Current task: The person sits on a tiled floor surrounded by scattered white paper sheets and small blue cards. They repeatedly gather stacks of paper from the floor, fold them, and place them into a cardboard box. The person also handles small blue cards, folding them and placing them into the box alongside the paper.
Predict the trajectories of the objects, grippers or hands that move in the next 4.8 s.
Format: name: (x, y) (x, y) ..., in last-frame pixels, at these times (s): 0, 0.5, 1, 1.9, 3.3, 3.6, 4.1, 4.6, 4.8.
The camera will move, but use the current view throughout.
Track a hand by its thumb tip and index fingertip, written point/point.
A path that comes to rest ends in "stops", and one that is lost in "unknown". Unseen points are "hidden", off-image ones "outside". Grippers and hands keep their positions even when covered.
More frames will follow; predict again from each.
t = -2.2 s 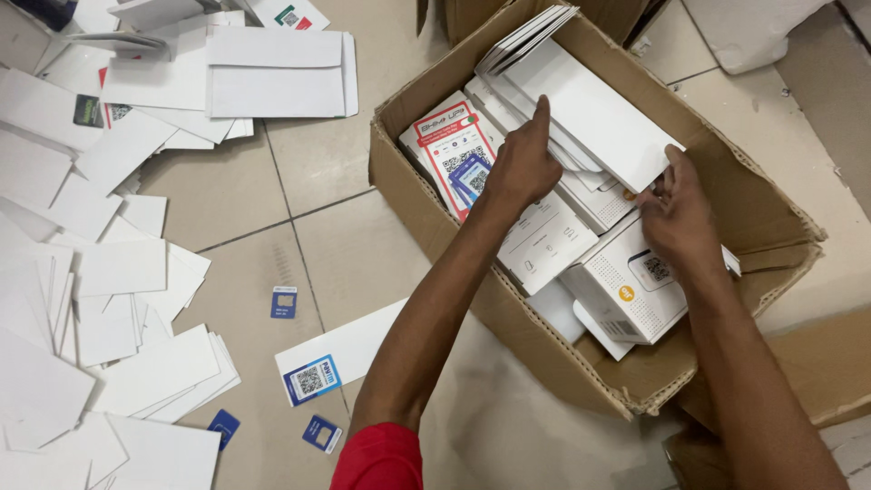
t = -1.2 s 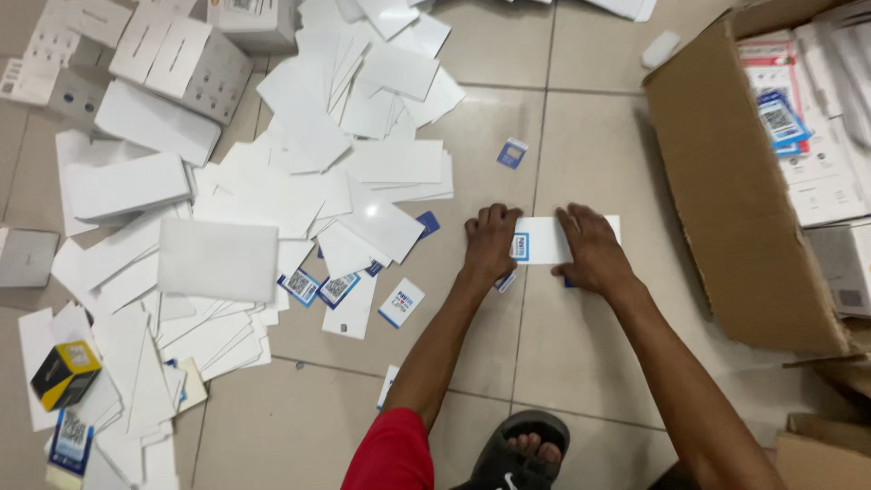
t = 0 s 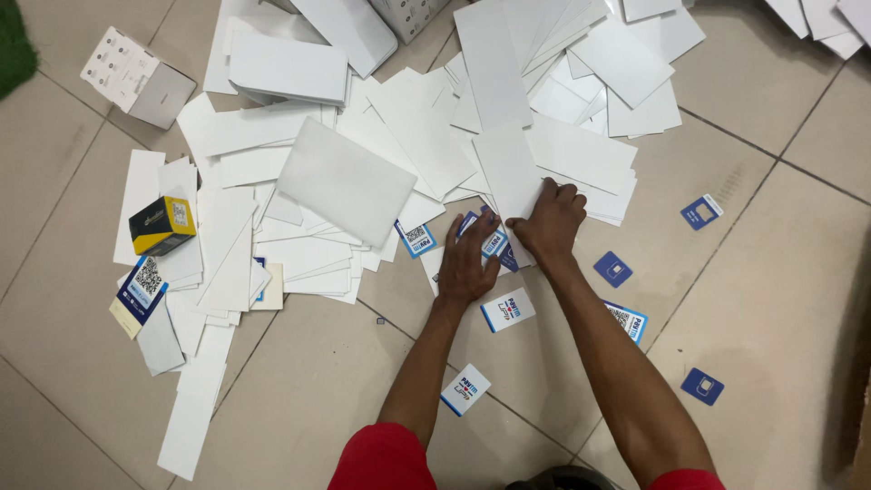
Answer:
stack of white paper sheets: (512, 188) (525, 198) (623, 272) (672, 307) outside outside outside outside outside
left hand: (494, 257)/(490, 212) (487, 251)/(487, 210) (499, 250)/(503, 218) (600, 286)/(593, 254) outside outside outside outside (636, 302)/(606, 255)
right hand: (506, 225)/(552, 185) (515, 232)/(559, 203) (629, 308)/(642, 248) (739, 339)/(805, 322) outside outside outside outside outside

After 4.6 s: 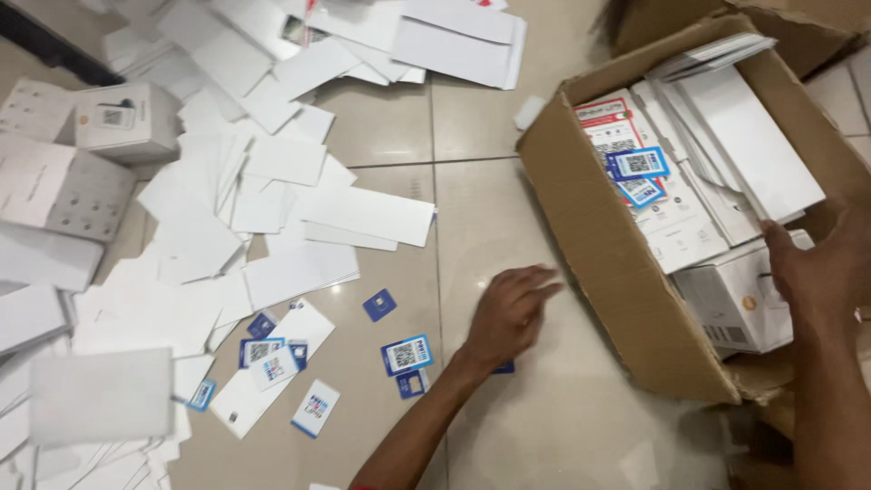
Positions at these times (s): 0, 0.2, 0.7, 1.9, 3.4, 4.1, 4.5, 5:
stack of white paper sheets: (367, 215) (367, 215) (367, 215) (329, 262) (315, 287) (348, 354) (399, 313) (382, 287)
bunch of small blue cards: (272, 358) (272, 358) (335, 364) (340, 350) stops
left hand: (536, 302)/(560, 285) (382, 347)/(333, 328) (340, 375)/(294, 361) (317, 339)/(283, 319) (307, 339)/(276, 322) (333, 363)/(282, 356) (353, 353)/(345, 325) (349, 333)/(344, 320)
right hand: (770, 224)/(808, 210) (621, 296)/(618, 289) (371, 391)/(380, 345) (357, 281)/(349, 229) (359, 289)/(351, 266) (416, 336)/(414, 310) (460, 300)/(457, 275) (447, 285)/(451, 245)

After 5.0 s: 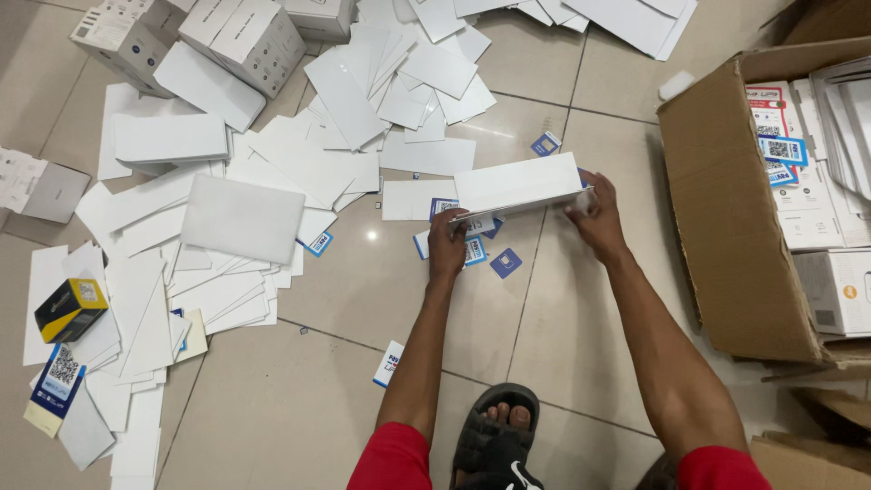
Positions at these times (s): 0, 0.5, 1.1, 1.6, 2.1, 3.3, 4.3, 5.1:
stack of white paper sheets: (520, 185) (516, 184) (517, 208) (533, 188) (840, 188) outside hidden hidden
left hand: (463, 226)/(463, 212) (466, 199)/(450, 188) (453, 210)/(451, 194) (461, 183)/(455, 169) (752, 112)/(760, 93) (850, 213)/outside (462, 274)/(437, 238) (469, 270)/(445, 213)
right hand: (566, 209)/(585, 172) (563, 175)/(575, 166) (568, 217)/(571, 204) (608, 197)/(610, 204) outside outside (491, 275)/(514, 215) (480, 272)/(482, 209)

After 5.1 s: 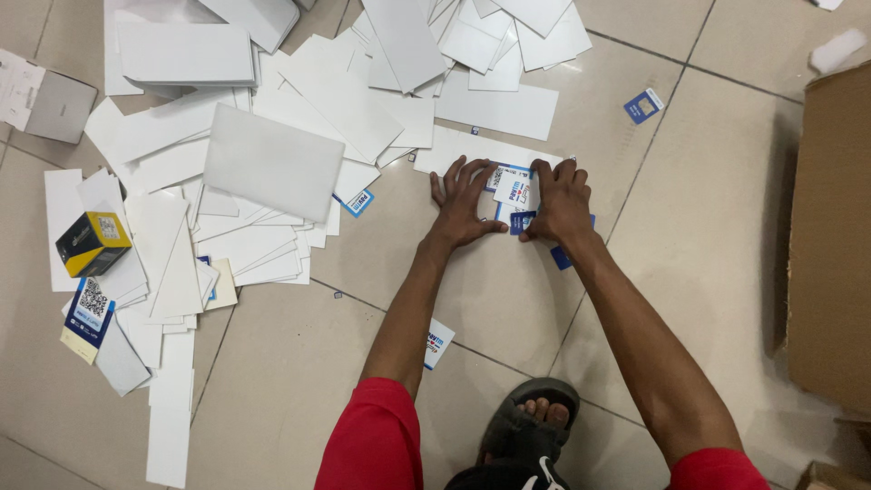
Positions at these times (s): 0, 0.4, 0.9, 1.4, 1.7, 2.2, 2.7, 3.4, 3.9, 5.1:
bunch of small blue cards: (512, 196) (512, 200) (515, 209) (522, 228) (523, 228) (536, 245) (546, 259) (537, 241) (535, 235) (553, 237)
left hand: (510, 240)/(491, 166) (512, 243)/(492, 164) (507, 236)/(499, 182) (506, 231)/(508, 210) (513, 232)/(512, 212) (527, 250)/(524, 230) (531, 256)/(536, 245) (531, 245)/(527, 229) (532, 240)/(528, 224) (527, 246)/(544, 226)
right hand: (523, 243)/(537, 167) (525, 244)/(535, 174) (523, 244)/(537, 178) (529, 246)/(541, 209) (531, 257)/(541, 211) (541, 246)/(550, 225) (580, 252)/(590, 219) (573, 281)/(579, 248) (571, 273)/(581, 251) (565, 247)/(590, 225)

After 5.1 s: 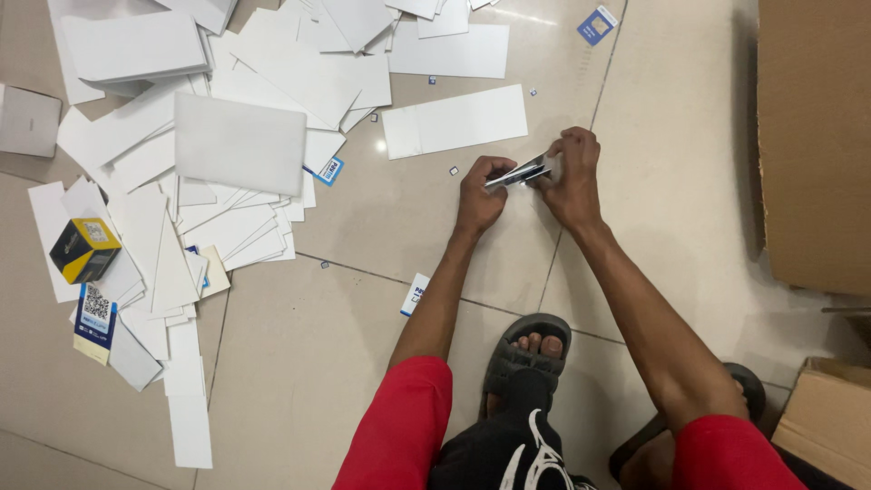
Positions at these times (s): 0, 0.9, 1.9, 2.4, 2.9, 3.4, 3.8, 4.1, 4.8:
bunch of small blue cards: (519, 173) (596, 142) outside outside outside outside outside hidden hidden
stack of white paper sheets: hidden hidden hidden hidden hidden hidden (425, 115) (417, 96) (430, 81)
left hand: (498, 188)/(510, 164) (599, 155)/(591, 94) outside outside unknown
right hand: (534, 181)/(552, 153) (624, 159)/(621, 139) outside outside outside (741, 53)/(726, 30) (515, 116)/(512, 53) (454, 112)/(453, 51) (377, 24)/outside

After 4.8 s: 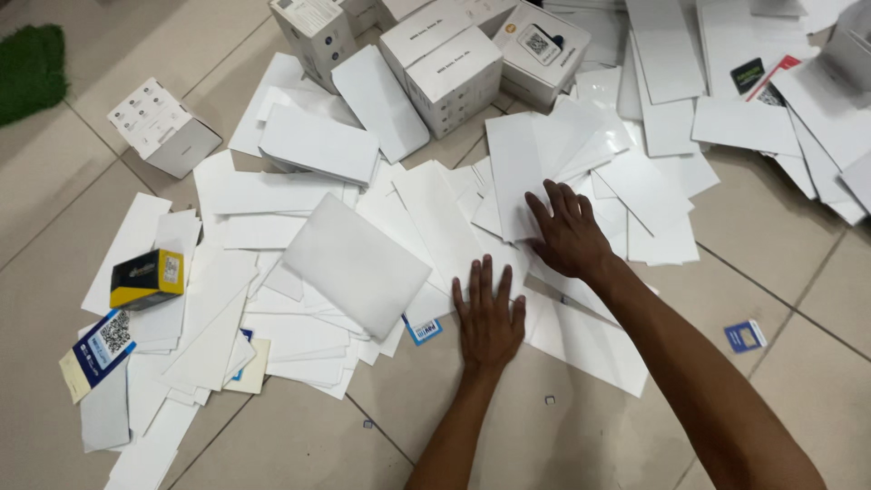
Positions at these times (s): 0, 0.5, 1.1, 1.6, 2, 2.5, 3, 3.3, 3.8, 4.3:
stack of white paper sheets: (578, 340) (583, 350) (598, 311) (632, 452) (635, 446) (619, 463) (623, 463) (643, 483) (646, 456) (640, 460)
left hand: (522, 298)/(505, 267) (524, 305)/(507, 275) (526, 316)/(506, 281) (561, 470)/(544, 381) (570, 479)/(548, 423) (590, 479)/(553, 419) (587, 471)/(549, 419) (564, 437)/(510, 387) (561, 429)/(541, 387) (528, 418)/(530, 405)
right hand: (535, 250)/(531, 199) (541, 194)/(496, 157) (572, 331)/(585, 262) (590, 453)/(630, 377) (624, 466)/(664, 412) (597, 481)/(640, 432) (609, 471)/(635, 436) (643, 471)/(642, 457) (680, 477)/(738, 449) (716, 485)/(715, 463)

